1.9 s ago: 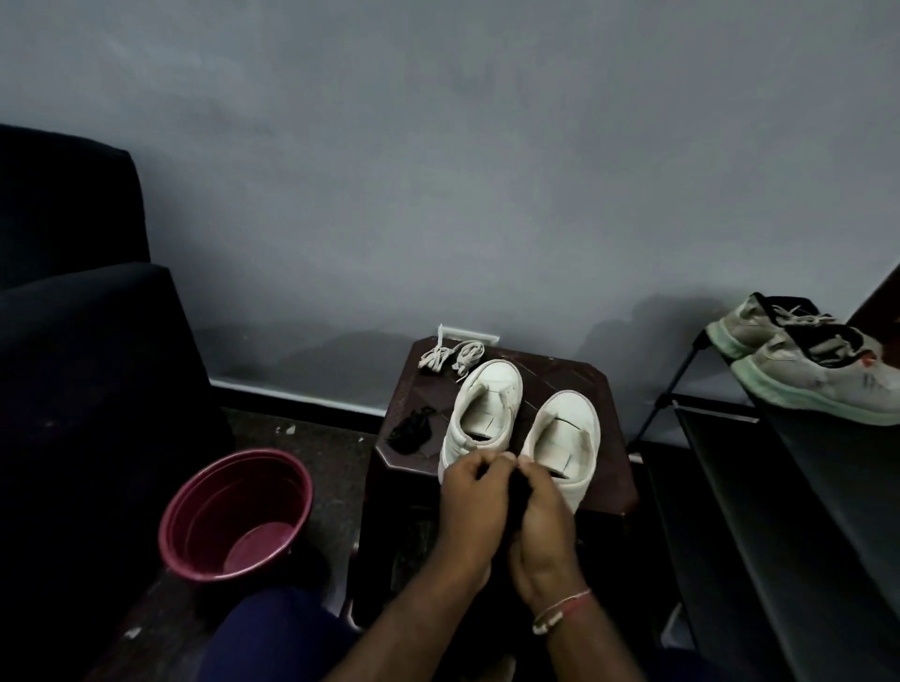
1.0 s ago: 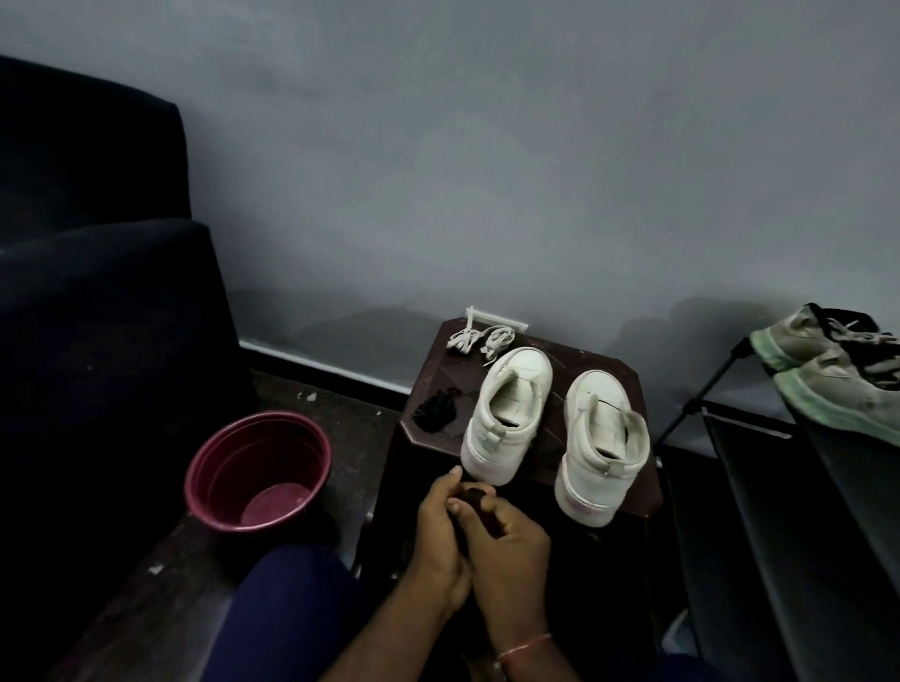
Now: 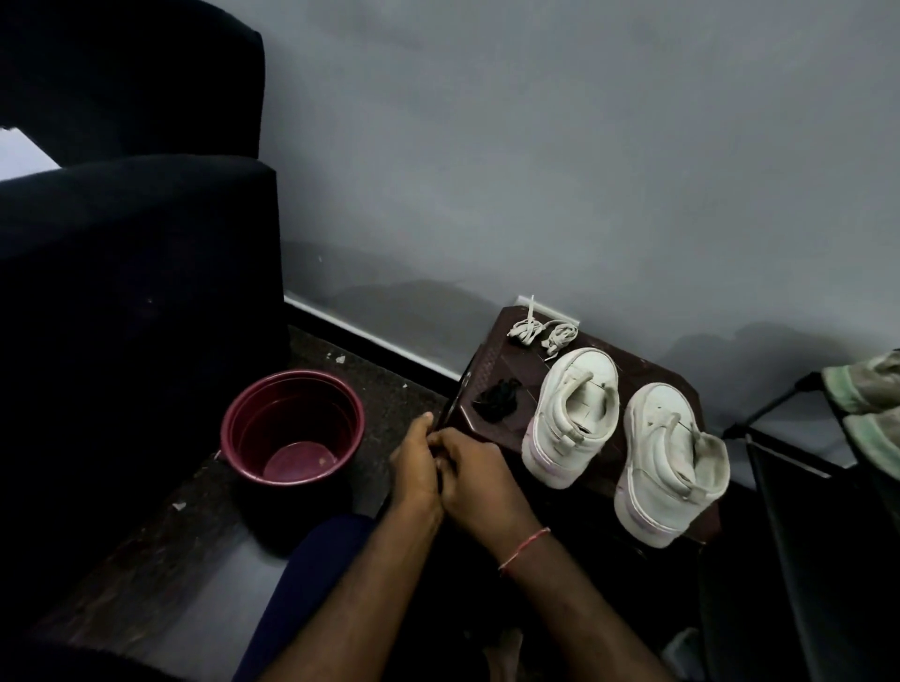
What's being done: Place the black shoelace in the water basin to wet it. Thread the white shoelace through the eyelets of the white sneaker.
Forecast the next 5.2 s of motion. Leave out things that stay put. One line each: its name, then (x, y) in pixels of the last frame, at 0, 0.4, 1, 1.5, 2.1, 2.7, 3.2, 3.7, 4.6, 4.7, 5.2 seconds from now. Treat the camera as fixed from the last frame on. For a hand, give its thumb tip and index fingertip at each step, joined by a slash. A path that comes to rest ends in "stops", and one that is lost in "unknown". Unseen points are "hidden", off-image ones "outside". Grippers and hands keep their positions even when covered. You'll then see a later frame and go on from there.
black shoelace: (439, 461) (437, 462) (391, 465) (299, 412) hidden hidden hidden hidden hidden hidden hidden
black shoelace: (496, 399) (472, 417) (431, 446) (357, 443) (321, 442) (303, 470) (303, 470) hidden hidden hidden hidden
white sneaker: (571, 418) (571, 418) (571, 418) (571, 418) (571, 418) (571, 418) (571, 418) (578, 421) (607, 406) (609, 407) (596, 424)
white sneaker: (668, 464) (668, 464) (668, 464) (668, 464) (668, 464) (668, 464) (668, 464) (672, 443) (708, 425) (702, 429) (702, 429)
left hand: (436, 415)/(452, 434) (453, 427)/(449, 432) (385, 435)/(385, 436) (307, 417)/(301, 411) (290, 449)/(287, 447) (298, 448)/(297, 443) (397, 412)/(398, 412) (644, 420)/(609, 400) (639, 430)/(622, 409) (631, 438)/(618, 391) (574, 347)/(568, 335)
right hand: (436, 462)/(415, 444) (459, 442)/(467, 372) (439, 465)/(412, 430) (364, 450)/(340, 435) (311, 448)/(320, 442) (333, 454)/(329, 448) (395, 452)/(391, 420) (654, 449)/(664, 428) (645, 406)/(658, 390) (617, 387)/(620, 378) (582, 376)/(583, 376)

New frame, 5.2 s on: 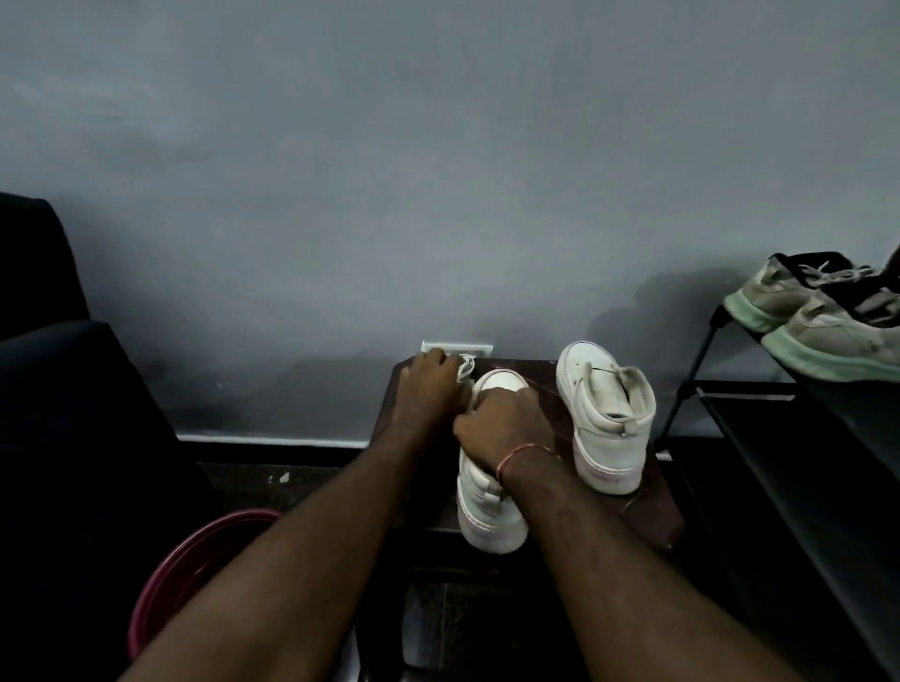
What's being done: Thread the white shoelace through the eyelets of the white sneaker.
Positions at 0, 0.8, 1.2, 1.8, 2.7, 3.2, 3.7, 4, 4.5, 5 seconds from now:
white sneaker: (494, 464) (500, 474) (503, 538) (556, 655) (556, 655) (522, 527) (497, 627) (494, 622) stops
white shoelace: (464, 367) (449, 438) (448, 514) (503, 561) (576, 507) (570, 519) (626, 529) (630, 532) (627, 537) (603, 537)
left hand: (464, 381)/(457, 369) (452, 471)/(457, 464) (445, 528)/(455, 537) (488, 605)/(498, 555) (552, 437)/(565, 440) (491, 464)/(501, 417) (462, 527)/(476, 496) (486, 476)/(514, 468) (502, 484)/(512, 467) (504, 489)/(509, 481)
right hand: (467, 413)/(475, 410) (480, 410)/(491, 425) (520, 448)/(522, 465) (512, 562)/(499, 602) (569, 446)/(554, 431) (600, 449)/(593, 465) (529, 490)/(521, 505) (541, 501)/(530, 498) (531, 499)/(533, 511) (533, 487)/(529, 494)

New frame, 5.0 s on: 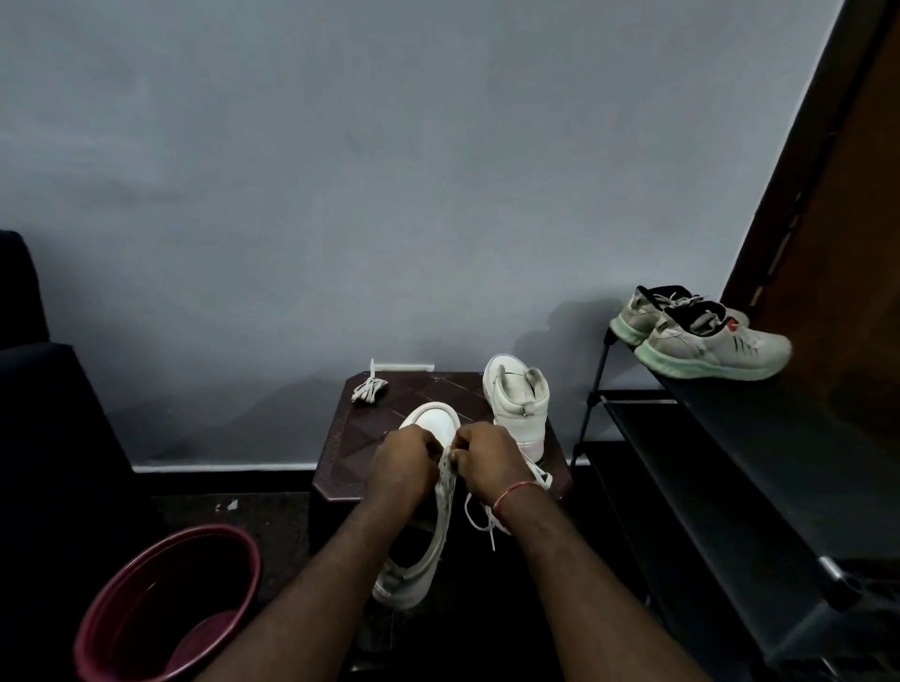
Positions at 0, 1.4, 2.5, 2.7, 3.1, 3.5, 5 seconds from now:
white sneaker: (420, 503) (401, 511) stops
white shoelace: (513, 492) (476, 548) (439, 429) (470, 422) (422, 445) (414, 453) (376, 441)
left hand: (436, 454)/(440, 450) (414, 416)/(416, 396) (423, 469)/(399, 428) (429, 472)/(406, 434) (431, 487)/(402, 452) (407, 466)/(395, 463) (355, 362)/(360, 371)
right hand: (457, 450)/(455, 457) (432, 445)/(435, 435) (463, 410)/(458, 408) (536, 366)/(531, 354) (421, 437)/(414, 438) (419, 451)/(415, 455) (400, 461)/(410, 439)

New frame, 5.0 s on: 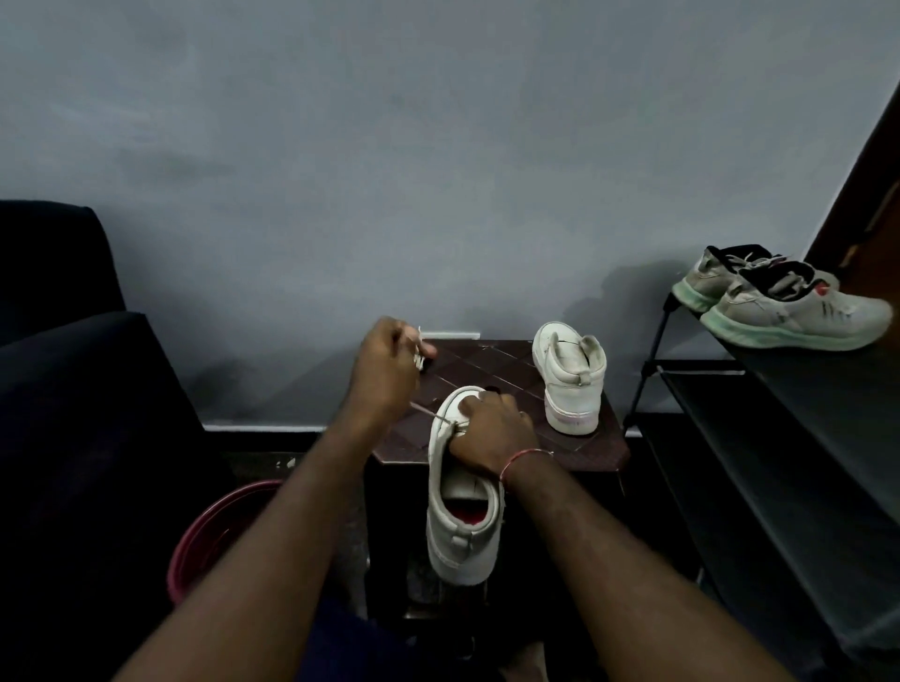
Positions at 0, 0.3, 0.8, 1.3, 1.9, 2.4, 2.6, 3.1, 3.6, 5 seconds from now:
white sneaker: (464, 485) (466, 488) (466, 487) (468, 486) (465, 473) (467, 472) (467, 473) (478, 470) (478, 471) (434, 333)
white shoelace: (429, 411) (438, 435) (427, 366) (449, 430) (444, 366) (450, 400) (451, 405) (448, 402) (452, 411) (486, 217)
left hand: (407, 332)/(413, 341) (436, 438)/(435, 441) (402, 325)/(412, 329) (444, 422)/(444, 442) (432, 322)/(417, 343) (459, 405)/(448, 414) (457, 406)/(436, 421) (448, 393)/(444, 420) (487, 423)/(466, 425) (413, 119)/(410, 135)
right hand: (452, 431)/(461, 409) (457, 430)/(462, 413) (457, 434)/(457, 413) (457, 429)/(459, 410) (465, 421)/(464, 424) (456, 410)/(458, 419) (458, 414)/(458, 409) (467, 409)/(459, 406) (483, 410)/(499, 444) (467, 41)/(457, 54)

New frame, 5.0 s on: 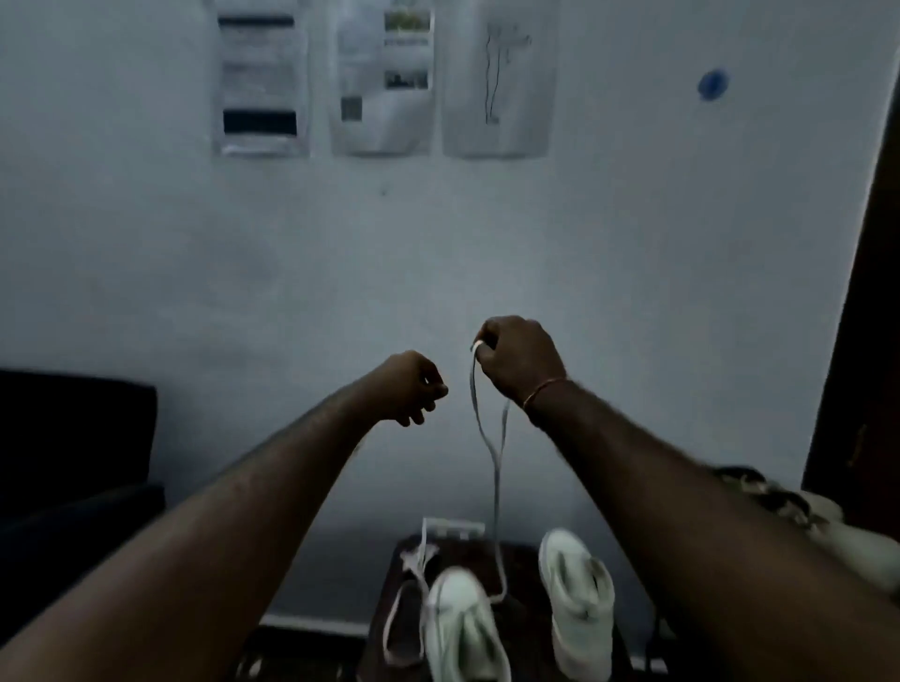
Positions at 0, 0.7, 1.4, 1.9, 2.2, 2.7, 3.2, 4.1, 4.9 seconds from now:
white sneaker: (465, 640) (465, 640) (465, 640) (465, 640) (465, 640) (465, 640) (465, 640) (473, 668) hidden
white shoelace: (495, 471) (441, 634) (441, 629) (460, 406) (454, 377) (506, 526) (471, 634) (425, 582) (498, 364)
left hand: (440, 387)/(436, 397) (365, 652)/(364, 643) (403, 475)/(401, 480) (447, 275)/(441, 276) (454, 248)/(450, 234) (420, 339)/(436, 344) (444, 635)/(439, 637) (422, 560)/(432, 573) (494, 200)/(508, 221)
right hand: (484, 347)/(477, 352) (518, 640)/(522, 614) (488, 516)/(493, 497) (469, 278)/(471, 296) (456, 248)/(459, 270) (536, 245)/(535, 260) (475, 612)/(481, 627) (457, 627)/(473, 640) (501, 209)/(499, 221)

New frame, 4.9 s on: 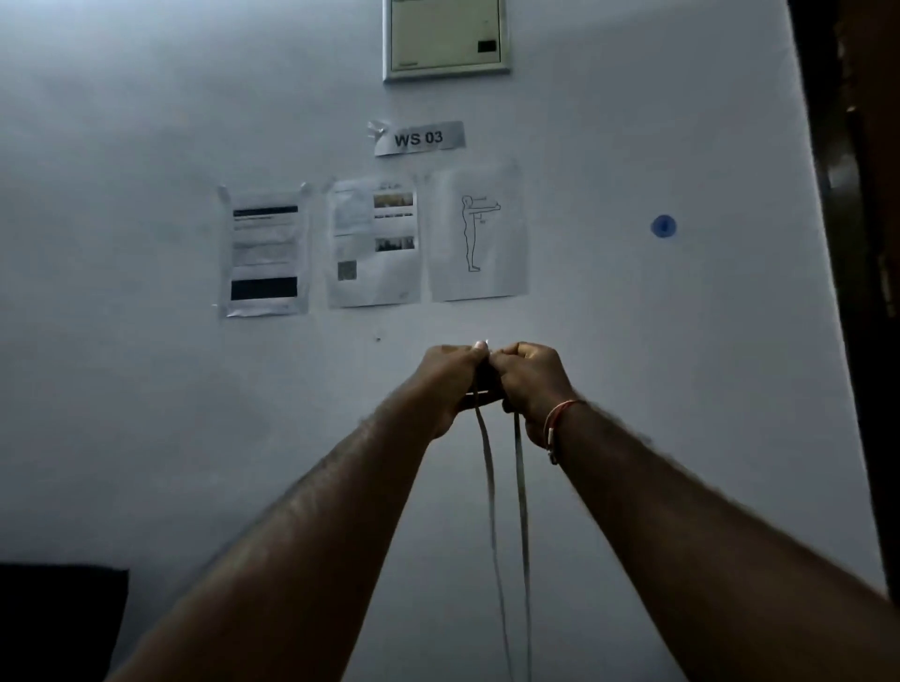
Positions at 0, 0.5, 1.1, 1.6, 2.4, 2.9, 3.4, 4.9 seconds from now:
white shoelace: (506, 520) (481, 504) (484, 505) outside outside outside outside outside
left hand: (482, 345)/(498, 362) (467, 305)/(487, 316) (458, 307)/(478, 303) (437, 467)/(442, 474) outside outside outside outside
right hand: (490, 353)/(490, 365) (476, 364)/(472, 374) (471, 413)/(470, 429) (526, 619)/(532, 634) outside outside outside outside

